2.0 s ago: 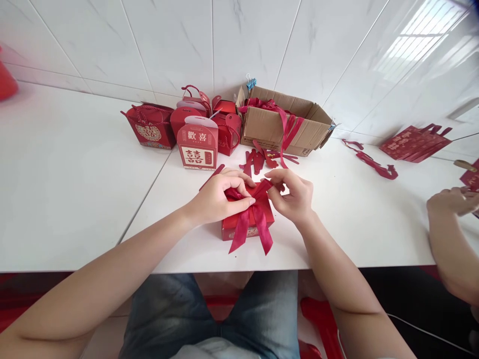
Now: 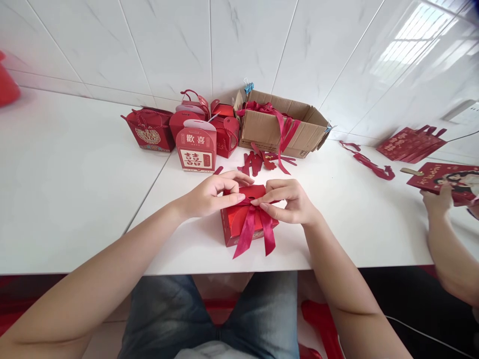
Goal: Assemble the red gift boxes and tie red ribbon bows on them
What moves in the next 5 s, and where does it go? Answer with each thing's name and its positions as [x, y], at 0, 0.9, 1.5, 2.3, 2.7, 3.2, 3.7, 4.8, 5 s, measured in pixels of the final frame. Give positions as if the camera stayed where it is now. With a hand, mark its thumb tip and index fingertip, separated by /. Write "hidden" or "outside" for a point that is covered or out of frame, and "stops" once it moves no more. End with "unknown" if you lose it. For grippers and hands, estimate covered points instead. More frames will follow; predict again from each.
red gift box with ribbon bow: [249, 216] [252, 218] [250, 217] [252, 218] [251, 216] [254, 208] [238, 185] [248, 173] [250, 172]
left hand: [245, 198]/[228, 207] [261, 205]/[257, 203] [260, 209]/[258, 208] [258, 210]/[251, 212] [251, 193]/[252, 182] [236, 237]/[246, 165] [232, 204]/[232, 145] [236, 189]/[217, 204] [236, 183]/[219, 194]
right hand: [262, 205]/[253, 208] [270, 189]/[268, 184] [263, 198]/[271, 187] [263, 193]/[271, 189] [269, 186]/[263, 181] [275, 173]/[268, 170] [254, 209]/[250, 167] [250, 192]/[266, 155] [251, 191]/[268, 152]

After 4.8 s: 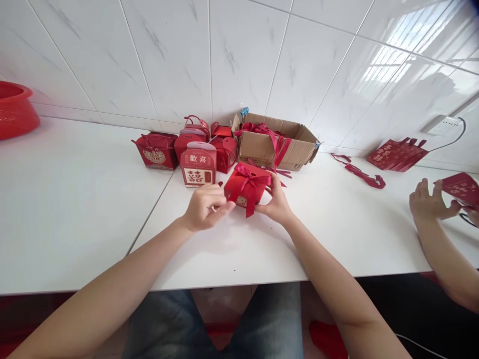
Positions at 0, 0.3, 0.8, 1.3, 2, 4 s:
red gift box with ribbon bow: [246, 187] [248, 187] [304, 179] [319, 178] [335, 165] [335, 165]
pinkish-red gift box with slotted handles: [198, 166] [198, 166] [198, 166] [198, 166] [198, 166] [228, 192]
left hand: [236, 203]/[219, 217] [236, 197]/[221, 208] [234, 207]/[221, 214] [234, 209]/[224, 213] [232, 204]/[226, 207] [217, 205]/[210, 168]
right hand: [249, 205]/[262, 171] [250, 204]/[264, 167] [308, 188]/[316, 166] [317, 186]/[340, 172] [296, 185]/[304, 177] unknown

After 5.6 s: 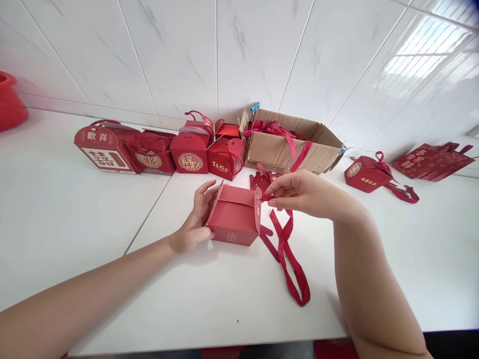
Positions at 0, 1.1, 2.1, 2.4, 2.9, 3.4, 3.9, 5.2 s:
pinkish-red gift box with slotted handles: [235, 214] [236, 215] [237, 218] [237, 219] [236, 219] [238, 228] [240, 240] [239, 241]
long red satin ribbon: [292, 264] [346, 202] [298, 236] [299, 235] [288, 241] [284, 240] [285, 245] [281, 249]
left hand: [217, 234]/[219, 182] [218, 234]/[221, 183] [218, 237]/[223, 185] [219, 236]/[223, 185] [216, 237]/[222, 185] [218, 244]/[227, 190] [219, 247]/[234, 197] [219, 247]/[232, 202]
right hand: [269, 205]/[268, 202] [302, 188]/[301, 177] [276, 213]/[282, 194] [275, 215]/[282, 196] [256, 211]/[254, 190] [261, 224]/[256, 211] [249, 213]/[241, 214] [237, 216]/[245, 202]

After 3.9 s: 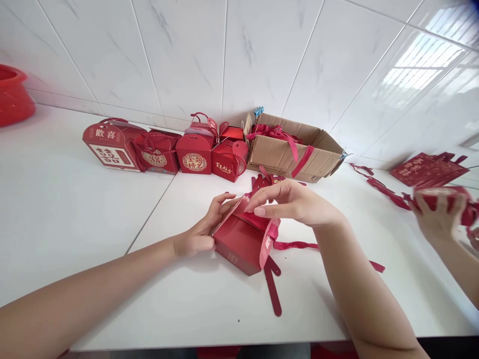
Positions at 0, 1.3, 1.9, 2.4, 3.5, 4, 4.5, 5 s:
pinkish-red gift box with slotted handles: [244, 239] [243, 240] [243, 240] [243, 240] [249, 245] [258, 247] stops
long red satin ribbon: [290, 245] [286, 249] [285, 251] [285, 251] [285, 246] [308, 212] [239, 207] [236, 213]
left hand: [224, 246]/[239, 198] [223, 247]/[237, 202] [223, 245]/[237, 203] [222, 246]/[237, 203] [228, 254]/[240, 206] [304, 234]/[310, 180] [227, 38]/[221, 115] unknown
right hand: [255, 213]/[247, 214] [243, 216]/[250, 202] [243, 211]/[251, 197] [239, 211]/[245, 196] [289, 199]/[287, 182] [406, 192]/[417, 184] [284, 253]/[285, 238] [322, 219]/[308, 204]

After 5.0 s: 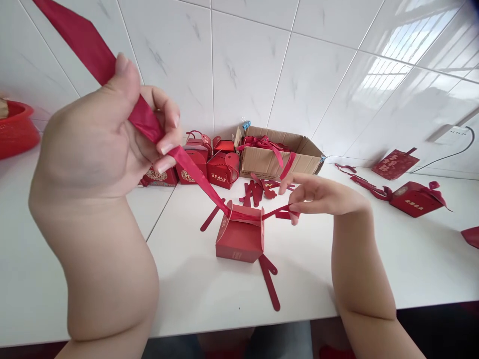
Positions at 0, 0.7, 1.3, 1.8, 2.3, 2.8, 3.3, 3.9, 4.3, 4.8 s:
pinkish-red gift box with slotted handles: [240, 234] [240, 234] [251, 243] [253, 246] [257, 248] [257, 248] [257, 248] [257, 248] [257, 248] [264, 258]
long red satin ribbon: [225, 209] [236, 214] [244, 218] [250, 226] [257, 230] [256, 229] [260, 238] [282, 188] [272, 201] [287, 192]
left hand: [134, 41]/[170, 126] [184, 88]/[189, 107] [254, 122]/[258, 129] [274, 146]/[280, 110] [264, 123]/[252, 93] [275, 95]/[267, 105] [289, 115]/[276, 121] [319, 122]/[300, 90] [318, 121]/[303, 117] [292, 124]/[288, 146]
right hand: [294, 211]/[284, 201] [313, 171]/[306, 175] [316, 131]/[294, 150] [275, 146]/[265, 166] [282, 143]/[275, 149] [342, 120]/[337, 129] [368, 106]/[366, 123] [309, 112]/[321, 142] [313, 96]/[306, 121] [315, 138]/[346, 123]

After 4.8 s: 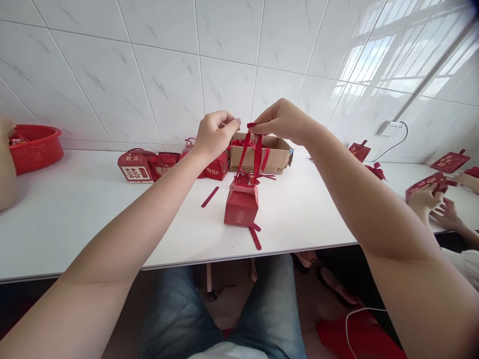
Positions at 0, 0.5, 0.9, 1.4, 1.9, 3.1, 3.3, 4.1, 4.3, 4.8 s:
long red satin ribbon: [245, 158] [245, 161] [239, 167] [234, 163] [229, 168] [228, 160] [228, 162] [230, 156] [233, 157] [235, 161]
left hand: [241, 124]/[242, 134] [252, 134]/[255, 139] [256, 142]/[257, 135] [247, 122]/[244, 124] [235, 118]/[233, 122] [230, 111]/[226, 112] [235, 114]/[232, 117] [249, 122]/[246, 106] [250, 124]/[248, 122] [248, 143]/[247, 146]
right hand: [253, 129]/[262, 121] [251, 123]/[258, 121] [256, 135]/[254, 140] [270, 184]/[267, 206] [274, 170]/[277, 172] [259, 116]/[262, 118] [261, 115]/[265, 117] [244, 112]/[247, 124] [246, 112]/[247, 123] [245, 129]/[245, 132]

